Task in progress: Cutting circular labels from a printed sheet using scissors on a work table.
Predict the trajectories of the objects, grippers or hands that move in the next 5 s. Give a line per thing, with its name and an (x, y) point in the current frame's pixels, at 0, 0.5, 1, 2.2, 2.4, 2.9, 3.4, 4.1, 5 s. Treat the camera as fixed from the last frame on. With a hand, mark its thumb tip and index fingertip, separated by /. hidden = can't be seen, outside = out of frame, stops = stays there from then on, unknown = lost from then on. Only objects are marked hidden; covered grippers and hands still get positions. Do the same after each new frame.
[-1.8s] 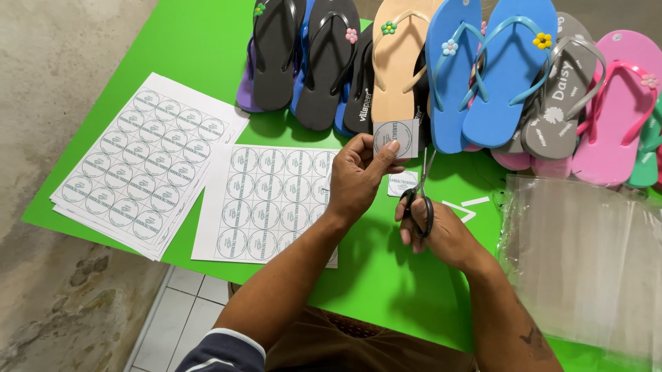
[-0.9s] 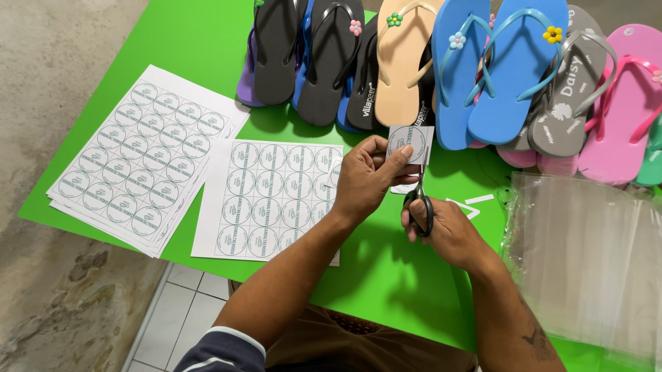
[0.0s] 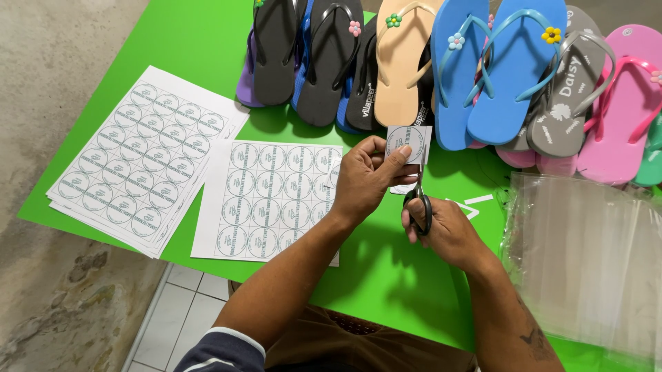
square-cut paper label with round logo: (408, 146) (406, 145) (405, 144) (396, 147) (394, 149) (399, 154) (398, 153) (398, 153) (397, 159)

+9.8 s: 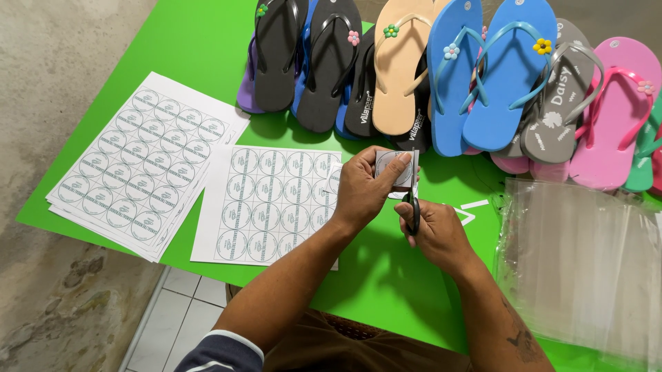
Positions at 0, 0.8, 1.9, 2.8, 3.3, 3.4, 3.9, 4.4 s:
black-handled scissors: (413, 198) (461, 186) (486, 181) (491, 184) (493, 183) (494, 183) (490, 184) (461, 179)
square-cut paper label with round logo: (394, 168) (385, 168) (402, 165) (428, 172) (429, 171) (430, 172) (428, 171) (408, 180)
left hand: (411, 155)/(406, 159) (395, 150)/(393, 157) (397, 158)/(401, 159) (407, 162)/(402, 159) (417, 175)/(409, 161) (416, 177)/(409, 163) (410, 168)/(403, 155) (390, 170)/(389, 163)
right hand: (397, 201)/(402, 232) (416, 187)/(434, 184) (472, 197)/(496, 189) (443, 174)/(473, 171) (450, 171)/(478, 171) (451, 171)/(478, 171) (443, 171)/(472, 171) (421, 179)/(447, 175)

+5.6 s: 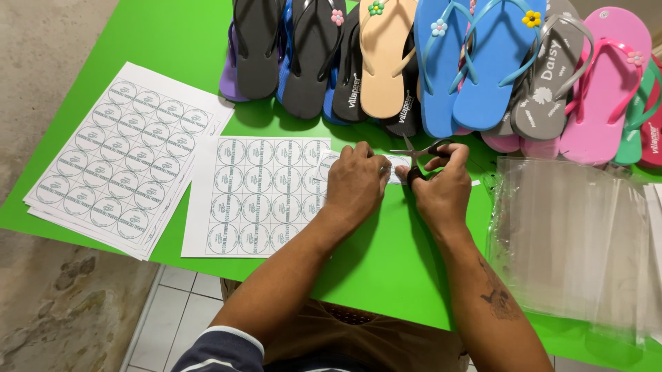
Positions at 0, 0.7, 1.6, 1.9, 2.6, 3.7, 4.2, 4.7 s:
black-handled scissors: (419, 158) (432, 158) (459, 159) (458, 158) (460, 167) (443, 158) (445, 158) (448, 161)
square-cut paper label with round logo: (326, 165) (326, 165) (326, 165) (336, 168) (370, 161) (395, 169) (394, 161) (401, 173)
left hand: (384, 173)/(384, 167) (385, 173)/(383, 168) (353, 117)/(348, 103) (336, 182)/(327, 148) (380, 167)/(373, 145) (395, 175)/(388, 167) (381, 134)/(382, 148) (394, 179)/(389, 176)
right hand: (399, 170)/(439, 153) (408, 168)/(447, 152) (431, 142)/(456, 149) (428, 142)/(454, 148) (425, 151)/(445, 150) (414, 160)/(443, 155) stops

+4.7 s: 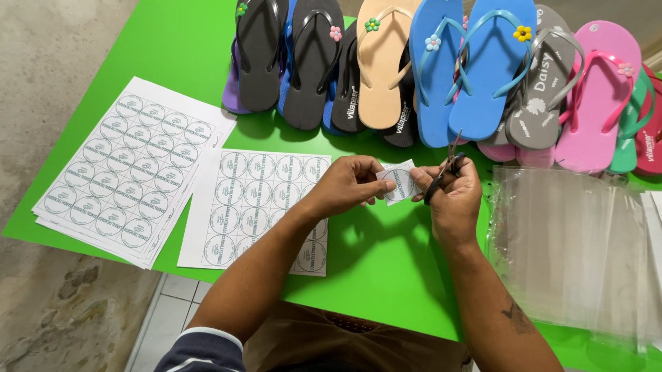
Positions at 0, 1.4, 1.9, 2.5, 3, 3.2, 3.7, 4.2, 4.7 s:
black-handled scissors: (445, 170) (451, 169) (437, 177) (394, 204) stops
square-cut paper label with round logo: (399, 182) (400, 169) (386, 156) (375, 144) (381, 152) stops
left hand: (392, 188)/(387, 185) (401, 176)/(393, 180) (391, 157)/(383, 165) (377, 146)/(372, 157) (384, 153)/(379, 164) stops
right hand: (415, 168)/(441, 166) (420, 167)/(445, 165) (408, 174)/(419, 173) (380, 203)/(379, 231) (382, 200)/(381, 232) stops

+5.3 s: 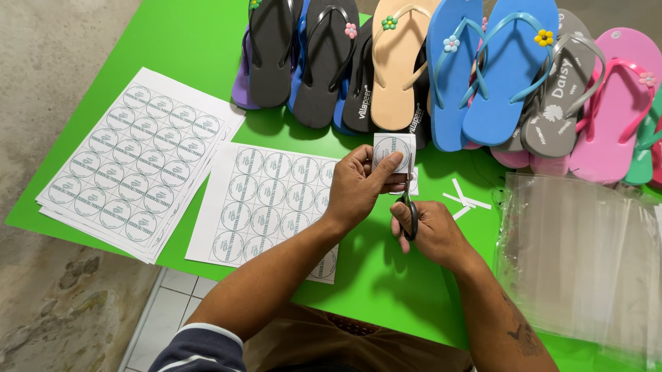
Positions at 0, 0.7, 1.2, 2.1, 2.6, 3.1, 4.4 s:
square-cut paper label with round logo: (394, 153) (392, 153) (386, 156) (389, 161) (389, 161) (387, 161) (388, 167)

